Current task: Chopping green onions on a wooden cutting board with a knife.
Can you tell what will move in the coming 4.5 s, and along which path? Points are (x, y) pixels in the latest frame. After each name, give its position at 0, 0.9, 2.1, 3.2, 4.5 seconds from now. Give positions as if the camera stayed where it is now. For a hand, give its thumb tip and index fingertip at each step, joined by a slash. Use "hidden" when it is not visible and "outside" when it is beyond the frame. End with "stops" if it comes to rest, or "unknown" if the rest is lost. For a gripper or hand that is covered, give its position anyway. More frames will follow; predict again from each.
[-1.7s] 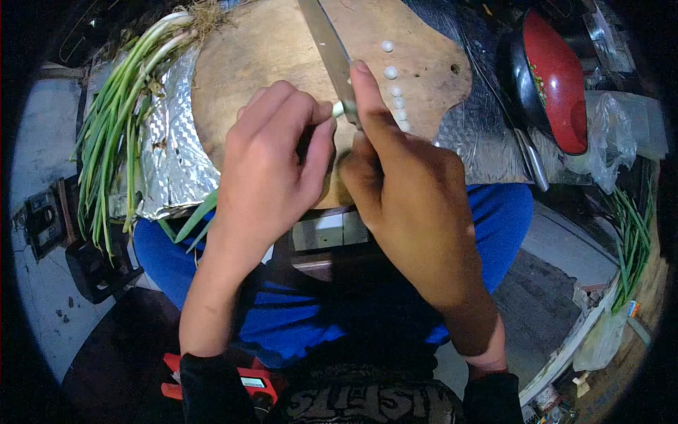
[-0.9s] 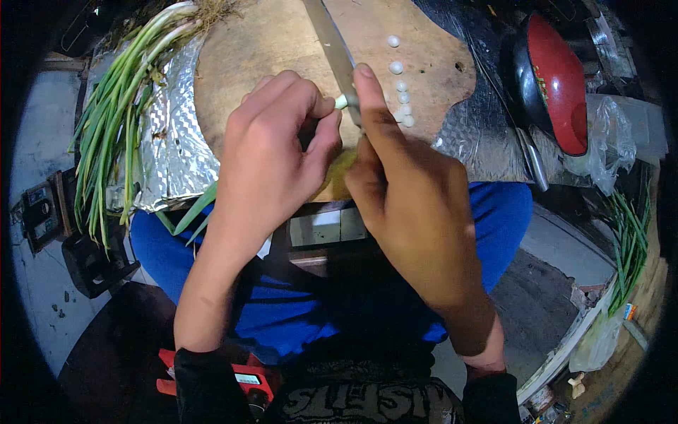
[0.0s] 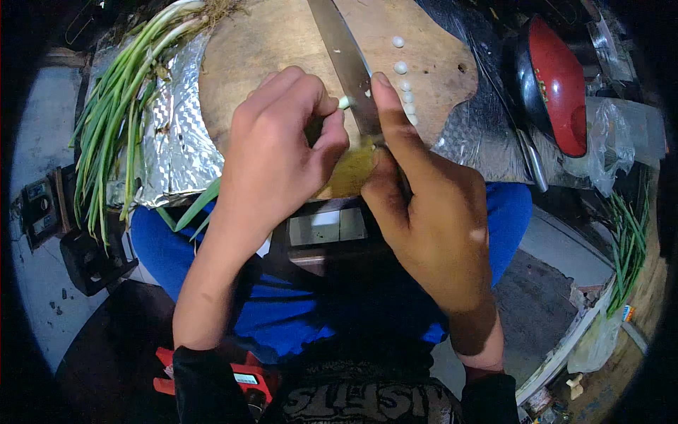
kitchen knife: (356, 83) (366, 87) (350, 66) (360, 106) (354, 136)
left hand: (330, 119)/(314, 117) (331, 124)/(318, 119) (328, 125)/(317, 118) (331, 123)/(318, 118) (316, 119)/(305, 117)
right hand: (376, 167)/(375, 79) (379, 167)/(388, 75) (362, 151)/(365, 62) (389, 222)/(385, 128) (370, 273)/(371, 185)

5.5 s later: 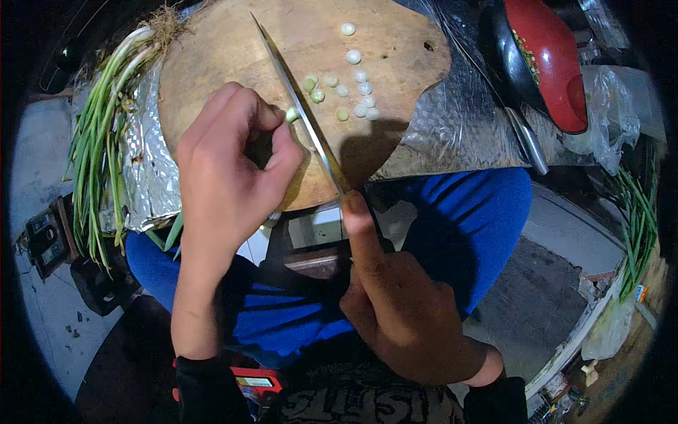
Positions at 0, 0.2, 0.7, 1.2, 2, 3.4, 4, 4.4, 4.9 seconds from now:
kitchen knife: (320, 143) (313, 132) (302, 91) (311, 127) (312, 139) (300, 119) (310, 107) (302, 115) (282, 86)
right hand: (361, 295)/(352, 204) (359, 287)/(350, 196) (337, 236)/(335, 129) (357, 260)/(341, 170) (354, 279)/(342, 186) (351, 260)/(329, 165) (343, 228)/(332, 114) (348, 241)/(329, 141) (301, 204)/(302, 102)

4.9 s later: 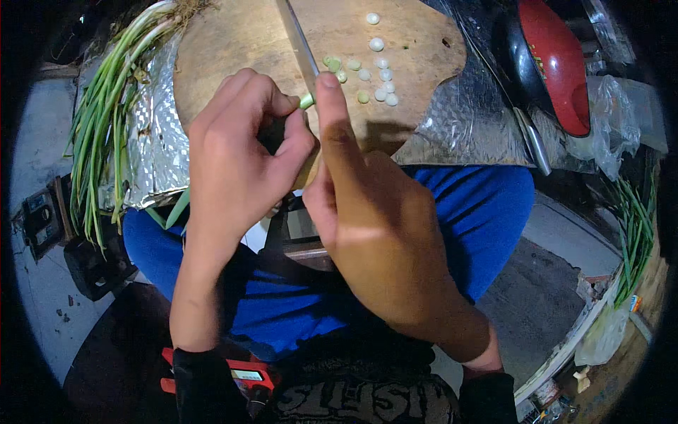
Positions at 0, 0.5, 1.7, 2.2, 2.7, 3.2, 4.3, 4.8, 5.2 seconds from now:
kitchen knife: (307, 66) (319, 91) (312, 90) (308, 89) (325, 78) (306, 89) (302, 85) (291, 72) (305, 82)
single green onion stalk: (304, 102) (303, 99) (298, 102) (297, 103) (299, 104) (298, 106) (297, 110) stops
right hand: (314, 185)/(328, 82) (338, 212)/(349, 98) (338, 207)/(342, 92) (326, 208)/(336, 93) (354, 182)/(348, 76) (333, 201)/(328, 85) (318, 209)/(330, 72) (296, 178)/(317, 59) (339, 181)/(324, 69)

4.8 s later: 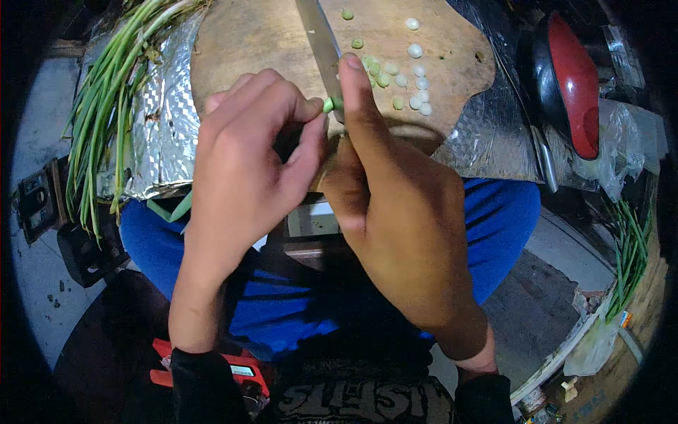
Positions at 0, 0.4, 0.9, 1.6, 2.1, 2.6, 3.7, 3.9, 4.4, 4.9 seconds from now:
kitchen knife: (329, 66) (344, 78) (332, 78) (346, 64) (326, 73) (318, 65) (322, 81) (311, 69) (345, 66) (320, 77)
right hand: (321, 178)/(359, 56) (367, 186)/(369, 69) (361, 194)/(359, 74) (342, 156)/(365, 48) (347, 183)/(351, 63) (328, 168)/(344, 59) (348, 185)/(346, 72) (318, 173)/(340, 57) (353, 148)/(360, 48) (345, 169)/(337, 71)

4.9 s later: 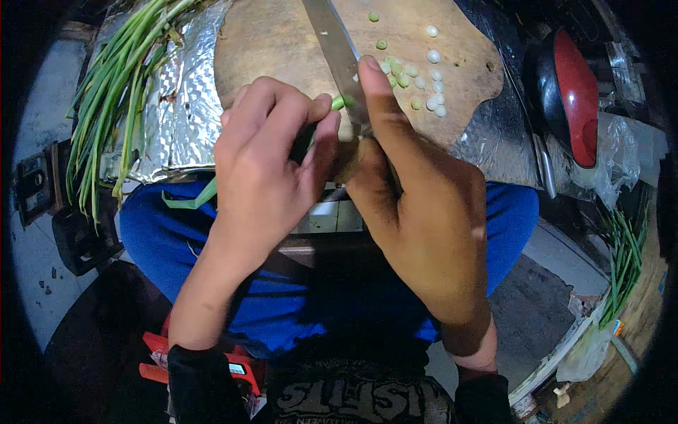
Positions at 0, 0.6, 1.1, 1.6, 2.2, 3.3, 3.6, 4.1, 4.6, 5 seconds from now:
kitchen knife: (347, 72) (346, 79) (348, 67) (337, 76) (339, 63) (325, 71) (364, 78) (332, 94) (317, 71) (385, 79)
single green onion stalk: (336, 104) (337, 104) (329, 108) (329, 108) (327, 107) (328, 108) (328, 113) (324, 113) (322, 111) (329, 106)
left hand: (324, 122)/(318, 109) (326, 126)/(321, 112) (319, 129)/(313, 111) (318, 129)/(312, 113) (316, 127)/(310, 112) (317, 129)/(314, 111) (311, 132)/(316, 104) (310, 127)/(306, 112) (307, 126)/(302, 113) (319, 116)/(313, 101)
right hand: (363, 162)/(365, 68) (367, 173)/(362, 71) (353, 149)/(362, 53) (358, 166)/(355, 65) (343, 141)/(350, 51) (344, 169)/(339, 69) (366, 150)/(377, 63) (358, 193)/(348, 87) (330, 165)/(338, 63) (396, 151)/(408, 66)

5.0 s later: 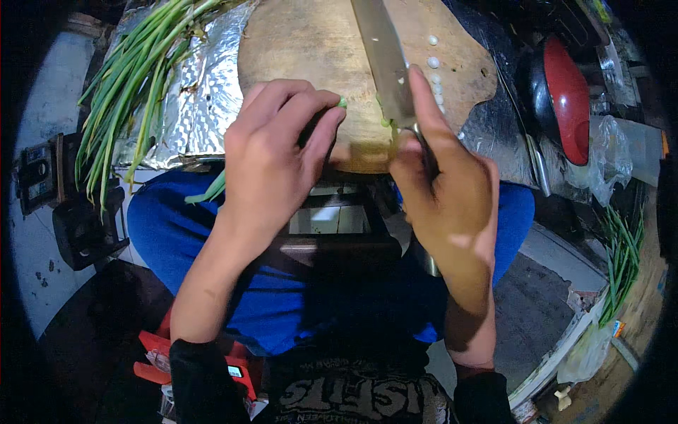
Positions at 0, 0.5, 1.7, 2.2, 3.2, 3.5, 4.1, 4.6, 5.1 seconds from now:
kitchen knife: (393, 81) (378, 93) (380, 85) (369, 90) (371, 97) (376, 91) (360, 90) (339, 65) (350, 88)
single green onion stalk: (342, 104) (358, 92) (359, 91) (357, 93) (357, 97) (225, 161) (322, 140) stops
left hand: (334, 113)/(329, 98) (344, 107)/(342, 89) (347, 106)/(340, 93) (347, 109)/(343, 94) (342, 111)/(341, 97) (345, 115)/(342, 100) (288, 68)/(285, 62) outside (434, 2)/outside
right hand: (402, 144)/(413, 70) (398, 178)/(403, 94) (395, 157)/(404, 82) (387, 175)/(389, 92) (385, 181)/(387, 96) (393, 172)/(393, 90) (377, 175)/(383, 96) (359, 177)/(368, 101) (355, 186)/(371, 101)

